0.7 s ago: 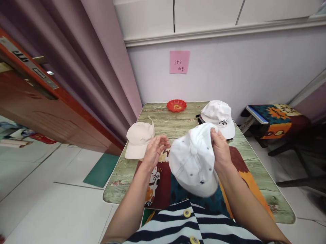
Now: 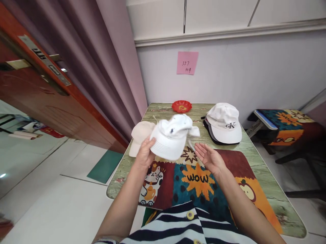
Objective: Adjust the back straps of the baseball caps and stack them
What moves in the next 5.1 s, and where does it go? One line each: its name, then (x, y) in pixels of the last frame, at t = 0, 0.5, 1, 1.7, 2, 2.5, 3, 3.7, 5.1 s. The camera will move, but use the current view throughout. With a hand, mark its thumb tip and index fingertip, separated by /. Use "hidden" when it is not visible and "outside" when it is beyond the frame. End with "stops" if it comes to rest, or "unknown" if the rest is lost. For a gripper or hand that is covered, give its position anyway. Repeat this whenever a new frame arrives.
white baseball cap with small polo logo: (172, 136) (141, 136) (142, 135) (143, 137) (143, 136) (143, 136) (143, 139) stops
white baseball cap with CK logo: (225, 122) (225, 122) (225, 122) (225, 122) (225, 122) (225, 115) (217, 113) (196, 145) (195, 157)
left hand: (157, 138)/(159, 132) (132, 144)/(131, 142) (147, 144)/(131, 139) (149, 149)/(130, 141) (149, 149)/(129, 141) (148, 149)/(130, 141) (167, 144)/(170, 144) (192, 139)/(185, 137) (189, 144)/(186, 146)
right hand: (203, 145)/(201, 143) (199, 148)/(197, 146) (204, 148)/(202, 146) (230, 143)/(230, 143) (232, 141)/(232, 142) (234, 128)/(235, 131) (216, 137)/(217, 136) (208, 139)/(205, 136) (212, 139)/(207, 140)

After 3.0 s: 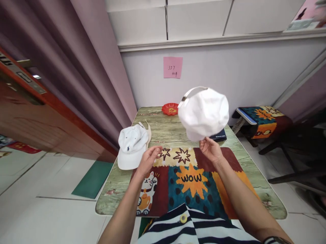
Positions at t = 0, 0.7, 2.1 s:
white baseball cap with CK logo: (204, 114) (186, 146) (186, 159)
left hand: (159, 148)/(162, 147) (182, 141)/(175, 139) (180, 146)/(177, 148)
right hand: (205, 136)/(206, 136) (198, 139)/(195, 137) (201, 139)/(197, 140)

